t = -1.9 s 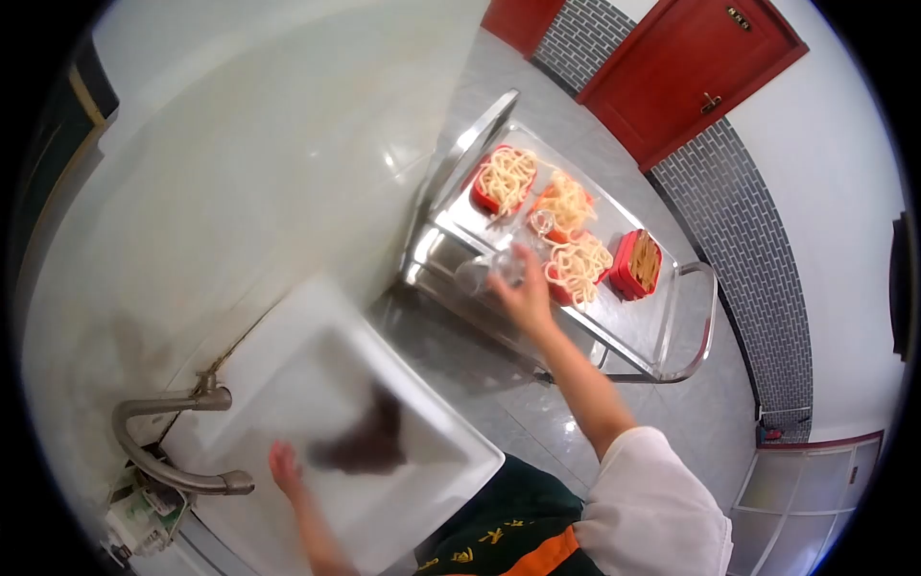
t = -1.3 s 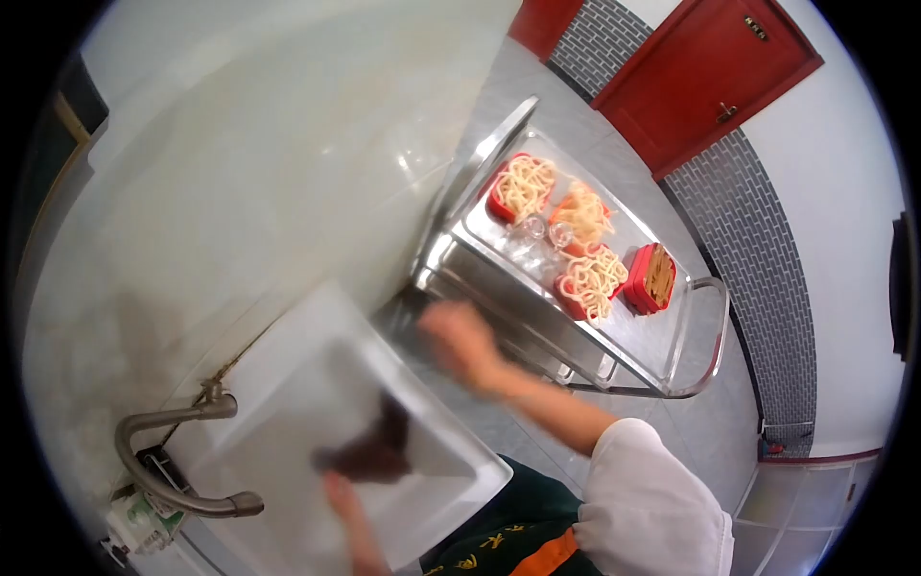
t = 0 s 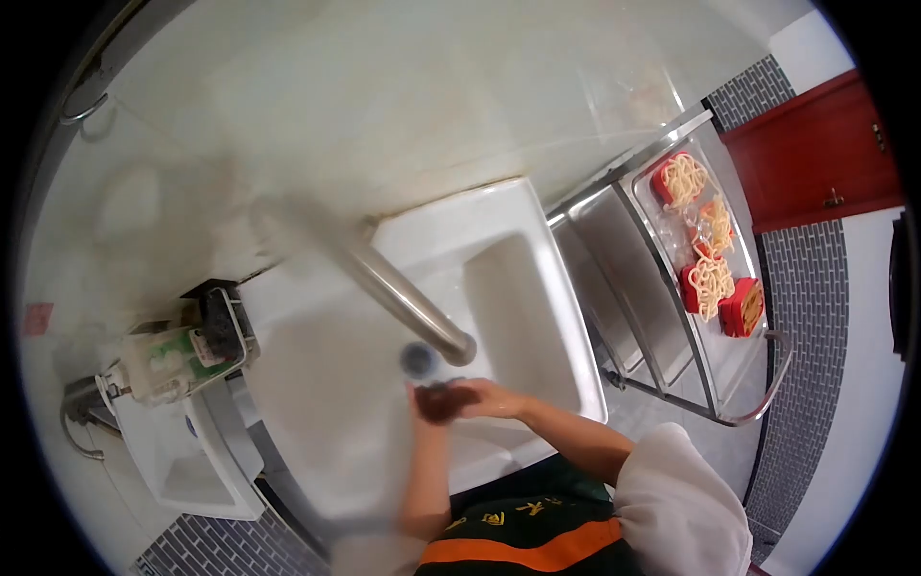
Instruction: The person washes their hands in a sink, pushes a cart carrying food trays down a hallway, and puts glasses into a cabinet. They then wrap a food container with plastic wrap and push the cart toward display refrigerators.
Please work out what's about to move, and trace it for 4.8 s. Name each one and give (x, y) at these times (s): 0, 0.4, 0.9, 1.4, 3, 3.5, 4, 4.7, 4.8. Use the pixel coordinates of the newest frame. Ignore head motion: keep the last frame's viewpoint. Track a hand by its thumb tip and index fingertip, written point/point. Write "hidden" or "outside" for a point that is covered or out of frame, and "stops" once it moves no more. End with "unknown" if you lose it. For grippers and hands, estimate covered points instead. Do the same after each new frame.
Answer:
stainless steel cart: (676, 274) (676, 274) (676, 274) (676, 274) (676, 274) (676, 274) (676, 274) (751, 307) (764, 313)
brown cloth: (442, 402) (451, 387) (448, 375) (420, 370) hidden hidden hidden (738, 365) (741, 361)
left hand: (406, 383)/(438, 377) (450, 386)/(465, 367) (468, 380)/(463, 372) (426, 391)/(436, 376) unknown
right hand: (461, 413)/(445, 396) (439, 352)/(420, 356) (425, 353)/(413, 349) (424, 361)/(403, 338) unknown

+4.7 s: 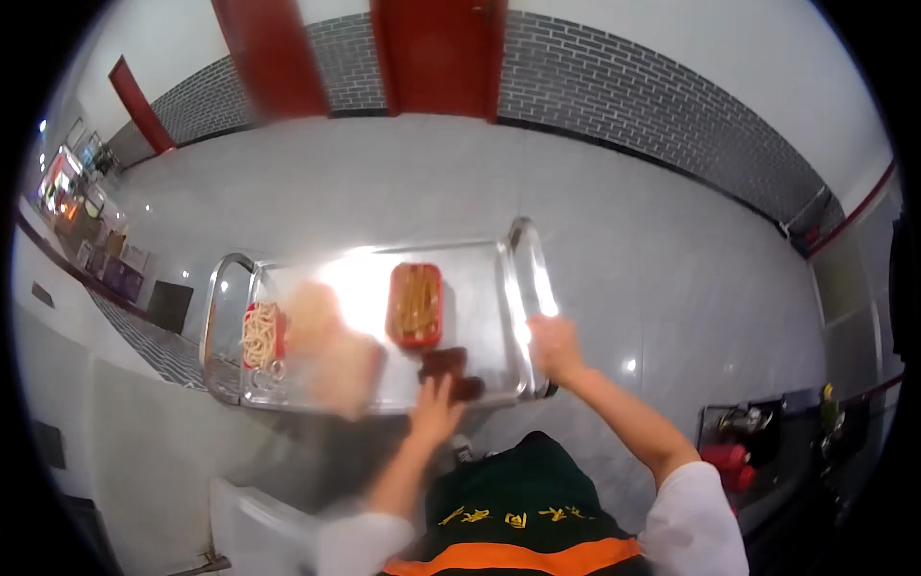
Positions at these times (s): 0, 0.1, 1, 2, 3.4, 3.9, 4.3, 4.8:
stainless steel cart: (381, 328) (383, 323) (396, 286) (266, 177) (159, 161) (143, 162) (129, 167) (118, 169)
brown cloth: (449, 373) (443, 368) (341, 398) stops
left hand: (464, 401)/(447, 377) (501, 393)/(480, 366) (561, 360)/(550, 351) (331, 201)/(320, 199) (167, 169)/(165, 171) (146, 171)/(145, 173) (131, 175)/(129, 176) (120, 175)/(118, 177)
right hand: (525, 343)/(521, 327) (550, 296)/(545, 279) (541, 261)/(538, 259) (336, 144)/(339, 147) (183, 144)/(187, 144) (160, 150)/(162, 150) (142, 157)/(143, 157) (127, 158)/(129, 158)

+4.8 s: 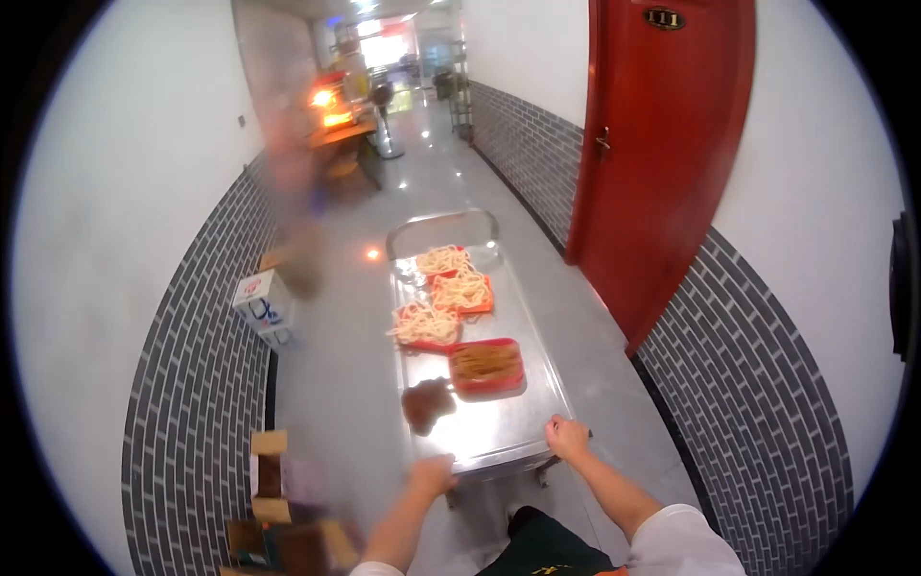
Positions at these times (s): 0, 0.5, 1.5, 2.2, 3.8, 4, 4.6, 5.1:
stainless steel cart: (468, 346) (432, 204) (420, 122) (421, 101) hidden hidden hidden (398, 91)
left hand: (459, 476)/(446, 468) (427, 263)/(421, 257) (418, 137)/(412, 137) (417, 110)/(414, 110) unknown
right hand: (550, 424)/(553, 429) (482, 227)/(487, 233) (443, 123)/(445, 127) (436, 101)/(437, 103) unknown

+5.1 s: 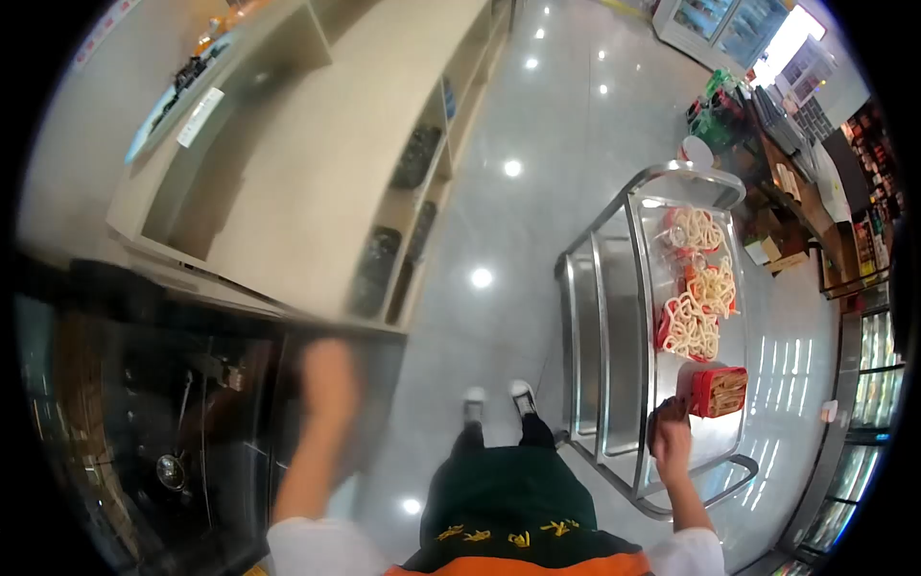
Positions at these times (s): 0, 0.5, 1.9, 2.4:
stainless steel cart: (669, 338) (696, 295) (694, 269) (698, 282)
glass cabinet door: (331, 418) (347, 393) (351, 369) (406, 376)
left hand: (347, 375)/(341, 351) (324, 328)/(315, 325) (346, 348)/(334, 340) (407, 379)/(397, 379)
right hand: (664, 444)/(667, 431) (647, 352)/(641, 336) (643, 267)/(644, 246) (697, 257)/(711, 237)

